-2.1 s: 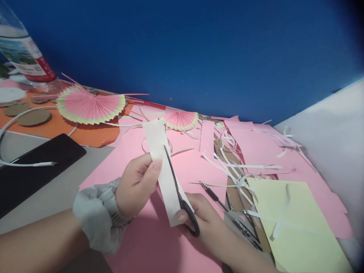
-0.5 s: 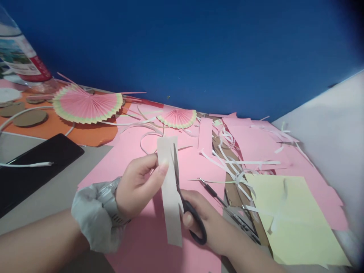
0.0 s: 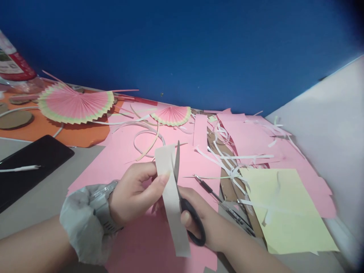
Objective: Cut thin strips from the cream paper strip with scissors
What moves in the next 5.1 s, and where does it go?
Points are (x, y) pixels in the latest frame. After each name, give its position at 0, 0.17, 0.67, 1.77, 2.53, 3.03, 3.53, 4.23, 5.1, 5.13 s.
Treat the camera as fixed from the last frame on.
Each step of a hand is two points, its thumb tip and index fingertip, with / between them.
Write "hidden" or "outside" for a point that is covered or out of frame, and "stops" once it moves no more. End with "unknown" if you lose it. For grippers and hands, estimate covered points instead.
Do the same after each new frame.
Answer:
left hand: (170, 172)/(163, 198) (168, 173)/(163, 198) (168, 172)/(164, 196) (168, 171)/(162, 194) (168, 171)/(163, 196) (163, 165)/(155, 190) (163, 165)/(154, 186) (165, 167)/(159, 191) stops
right hand: (182, 209)/(167, 213) (183, 213)/(164, 215) (180, 214)/(167, 213) (180, 210)/(174, 214) (180, 209)/(170, 213) (179, 219)/(167, 218) unknown

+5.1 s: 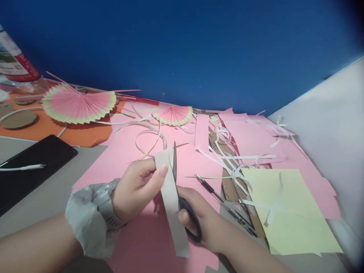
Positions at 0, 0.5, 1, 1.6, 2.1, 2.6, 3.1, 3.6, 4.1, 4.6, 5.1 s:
cream paper strip: (171, 202) (172, 202) (171, 202) (171, 202) (172, 201) (172, 202) (172, 202) (173, 203) (172, 202) (173, 205) (173, 210)
left hand: (168, 168)/(164, 191) (169, 168)/(165, 192) (169, 167)/(163, 191) (170, 167)/(165, 192) (170, 168)/(164, 191) (171, 170)/(165, 193) (171, 170)/(165, 193) (172, 171)/(167, 196) stops
right hand: (177, 211)/(179, 213) (179, 211)/(179, 214) (178, 209)/(177, 214) (178, 211)/(169, 216) (177, 210)/(171, 215) (179, 209)/(174, 214) (179, 208)/(176, 212) (183, 210)/(170, 213) (181, 211)/(169, 212) (180, 211)/(175, 211) (181, 211)/(161, 209)

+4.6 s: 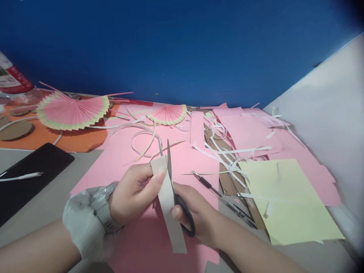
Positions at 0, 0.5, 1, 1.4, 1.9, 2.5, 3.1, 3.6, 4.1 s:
cream paper strip: (167, 203) (167, 208) (167, 211) (167, 212) (166, 212) (168, 213) (167, 210) stops
right hand: (172, 208)/(171, 209) (171, 208)/(156, 208) (171, 210)/(161, 208) (170, 210)/(161, 211) (170, 210)/(161, 211) (170, 209)/(161, 212) (170, 208)/(160, 207) (171, 208)/(161, 207) (170, 208)/(153, 203)

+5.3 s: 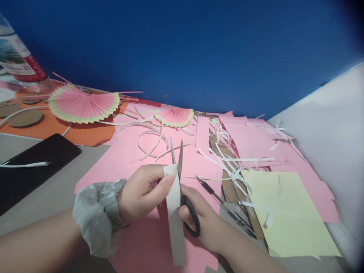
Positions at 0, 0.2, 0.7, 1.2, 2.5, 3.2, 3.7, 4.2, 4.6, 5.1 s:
cream paper strip: (175, 214) (174, 217) (175, 219) (173, 218) (177, 218) (172, 216) (172, 217) (173, 216) (171, 217) (172, 207)
black-handled scissors: (180, 188) (180, 189) (181, 188) (180, 188) (182, 188) (181, 188) (180, 188) (181, 187) (181, 186) (190, 181)
left hand: (174, 175)/(164, 195) (175, 175)/(164, 195) (175, 177)/(167, 198) (176, 176)/(167, 197) (177, 179)/(170, 199) (174, 176)/(164, 196) (175, 175)/(164, 196) (175, 176)/(163, 197) (175, 175)/(163, 196) (172, 166)/(167, 186)
right hand: (180, 207)/(158, 197) (181, 207)/(158, 198) (183, 211)/(155, 192) (182, 207)/(156, 195) (185, 207)/(162, 205) (183, 211)/(160, 205) (183, 208)/(162, 205) (182, 208)/(163, 207) (182, 208)/(161, 205) (171, 204)/(174, 198)

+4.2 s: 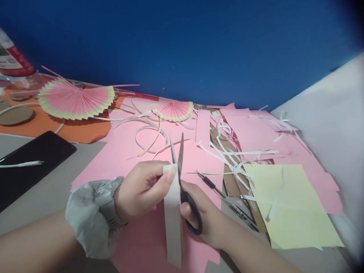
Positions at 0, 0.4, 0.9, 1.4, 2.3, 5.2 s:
cream paper strip: (172, 214) (171, 215) (172, 204) (180, 205) (165, 178) (185, 177)
black-handled scissors: (181, 184) (180, 183) (190, 176) (201, 167) (262, 176) (209, 163)
thin cream paper sliver: hidden hidden hidden (189, 184) (178, 144) (178, 144)
left hand: (174, 172)/(162, 194) (174, 171)/(163, 193) (171, 162)/(166, 182) (175, 166)/(184, 180) (152, 143)/(152, 158) unknown
right hand: (182, 206)/(162, 204) (182, 207)/(161, 202) (170, 202)/(174, 195) (198, 179)/(181, 185) (246, 174)/(220, 157) (186, 169)/(191, 173)

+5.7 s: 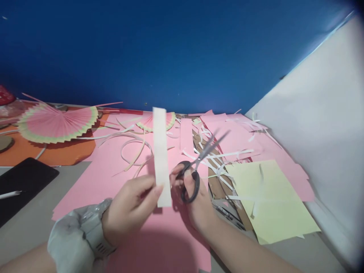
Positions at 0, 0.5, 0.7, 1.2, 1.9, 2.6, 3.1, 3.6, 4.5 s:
cream paper strip: (161, 158) (110, 124) (123, 132) (133, 140) (132, 128) (134, 129) (135, 135) stops
black-handled scissors: (197, 162) (158, 191) (157, 192) (158, 190) (159, 190) (159, 191) (158, 191) stops
left hand: (161, 185)/(152, 203) (133, 164)/(129, 181) (138, 167)/(135, 183) (144, 165)/(141, 189) (148, 174)/(143, 192) (149, 173)/(143, 192) (148, 171)/(143, 191) stops
right hand: (185, 171)/(174, 177) (151, 213)/(146, 211) (151, 220)/(146, 212) (148, 209)/(146, 213) (150, 212)/(147, 217) (149, 211)/(145, 217) (155, 208)/(145, 217) (156, 209)/(145, 219) (156, 208)/(149, 218)

